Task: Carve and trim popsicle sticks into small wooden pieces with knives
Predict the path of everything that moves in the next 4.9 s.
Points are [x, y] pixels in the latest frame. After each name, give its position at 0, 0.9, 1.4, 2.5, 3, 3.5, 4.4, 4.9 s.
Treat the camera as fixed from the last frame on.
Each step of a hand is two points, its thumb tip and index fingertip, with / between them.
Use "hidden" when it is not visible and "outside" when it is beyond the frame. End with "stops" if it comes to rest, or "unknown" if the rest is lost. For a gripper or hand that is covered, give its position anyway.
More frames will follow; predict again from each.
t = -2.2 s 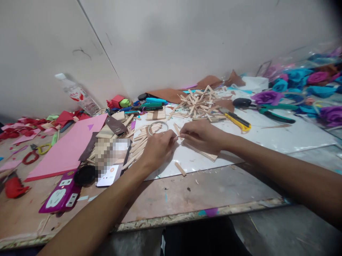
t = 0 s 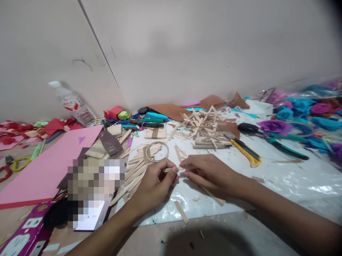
thin wooden popsicle stick: [180, 170] [184, 169] [184, 170] [184, 171] [184, 169] [186, 169] [189, 172] [189, 171]
left hand: [180, 167]/[177, 178] [177, 174]/[182, 171] [176, 174]/[180, 169] [180, 176]/[181, 170] [177, 174]/[180, 171] [177, 175]/[181, 167] [178, 179]/[187, 176] [175, 178]/[189, 174]
right hand: [186, 174]/[182, 172] [190, 171]/[190, 171] [193, 166]/[189, 165] [191, 172]/[188, 170] [191, 173]/[188, 170] [191, 171]/[198, 179] [195, 171]/[202, 183] [195, 168]/[196, 181]

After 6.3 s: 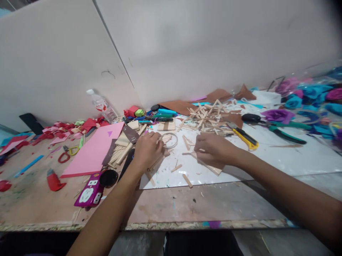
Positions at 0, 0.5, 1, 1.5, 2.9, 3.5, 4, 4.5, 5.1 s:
thin roll of tape: [169, 141] [169, 138] [186, 142] [187, 142] [182, 140] [186, 146] [186, 145] [187, 148] [189, 148]
left hand: [162, 140]/[163, 140] [170, 144]/[171, 145] [187, 155]/[185, 154] [183, 152]/[182, 150] [170, 139]/[171, 137] [177, 147]/[180, 148] [183, 148]/[184, 147] [182, 147]/[184, 145] [195, 160]/[190, 138]
right hand: [198, 151]/[198, 155] [192, 148]/[191, 148] [194, 144]/[186, 140] [194, 140]/[190, 137] [196, 144]/[192, 148] [193, 149]/[192, 152] [195, 148]/[191, 149] [193, 154]/[193, 153] [193, 148]/[197, 149]

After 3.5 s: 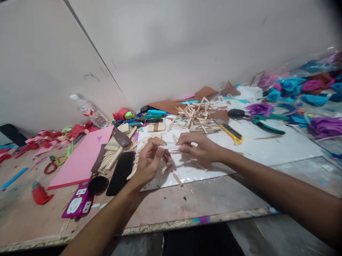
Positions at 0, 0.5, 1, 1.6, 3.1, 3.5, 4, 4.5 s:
thin wooden popsicle stick: [179, 153] [179, 153] [179, 153] [179, 153] [179, 153] [179, 153] [179, 153] [180, 145]
thin roll of tape: [170, 147] [171, 147] [170, 150] [172, 149] [166, 148] [166, 148] [151, 143] [151, 142]
left hand: [163, 148]/[167, 149] [169, 149]/[170, 148] [168, 148]/[171, 146] [181, 160]/[174, 139] [172, 152]/[173, 156] [172, 149]/[172, 156] [167, 149]/[168, 142] [176, 149]/[179, 148]
right hand: [178, 150]/[179, 152] [181, 148]/[178, 149] [179, 155]/[178, 154] [177, 149]/[183, 149] [175, 150]/[176, 153] [175, 151]/[175, 151] [187, 131]/[188, 133] [183, 138]/[180, 130]

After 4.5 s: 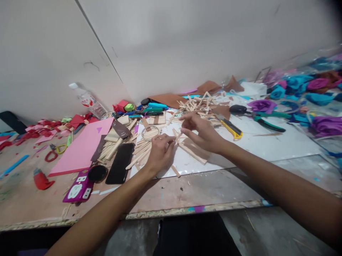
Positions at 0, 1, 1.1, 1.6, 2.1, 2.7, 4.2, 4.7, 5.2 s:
left hand: [175, 142]/[177, 141] [177, 143]/[177, 143] [177, 143]/[177, 144] [173, 140]/[173, 147] [174, 141]/[171, 136] [171, 145]/[175, 139] [176, 144]/[177, 142] [179, 144]/[181, 147] [181, 143]/[181, 148]
right hand: [183, 131]/[180, 123] [176, 141]/[176, 131] [176, 142]/[176, 131] [174, 143]/[171, 136] [174, 142]/[174, 138] [173, 142]/[170, 135] [176, 141]/[170, 131] [177, 140]/[171, 129] [178, 138]/[177, 128]

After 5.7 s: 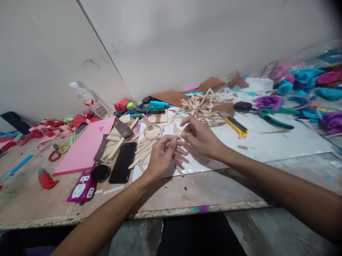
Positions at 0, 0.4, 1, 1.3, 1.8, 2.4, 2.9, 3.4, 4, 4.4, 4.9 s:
left hand: [180, 139]/[181, 141] [179, 139]/[180, 142] [181, 140]/[181, 143] [182, 141]/[182, 144] [182, 142]/[184, 145] [181, 146]/[189, 149] [182, 144]/[186, 146] [182, 141]/[184, 146] [180, 143]/[179, 147] stops
right hand: [183, 135]/[181, 128] [178, 133]/[179, 136] [179, 136]/[181, 140] [181, 135]/[182, 140] [179, 136]/[182, 140] [179, 137]/[185, 144] [180, 131]/[183, 137] [181, 133]/[186, 137] [180, 134]/[183, 139] [183, 139]/[186, 142] [183, 140]/[185, 144]

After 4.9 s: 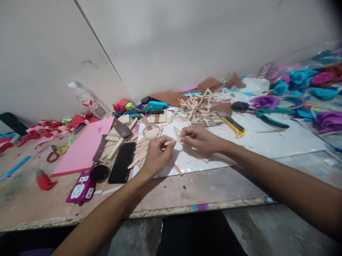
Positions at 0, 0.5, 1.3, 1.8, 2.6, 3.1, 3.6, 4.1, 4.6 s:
flat panel of joined popsicle sticks: [199, 154] [199, 154] [199, 154] [199, 154] [199, 154] [201, 157] [197, 154] [195, 152] [190, 144]
gray-brown marker pen: hidden hidden hidden hidden hidden hidden [195, 126] [202, 115] [203, 144]
left hand: [177, 141]/[176, 145] [175, 145]/[175, 147] [172, 149]/[170, 151] [171, 147]/[174, 142] [173, 147]/[178, 139] [194, 168]/[198, 159] [202, 189]/[204, 165] [201, 185]/[204, 160] [204, 185]/[201, 162]
right hand: [182, 140]/[184, 144] [183, 137]/[183, 144] [182, 138]/[182, 140] [182, 136]/[183, 138] [187, 140]/[186, 133] [200, 138]/[198, 134] [196, 128]/[197, 128] [199, 113]/[202, 114] [193, 143]/[199, 144]

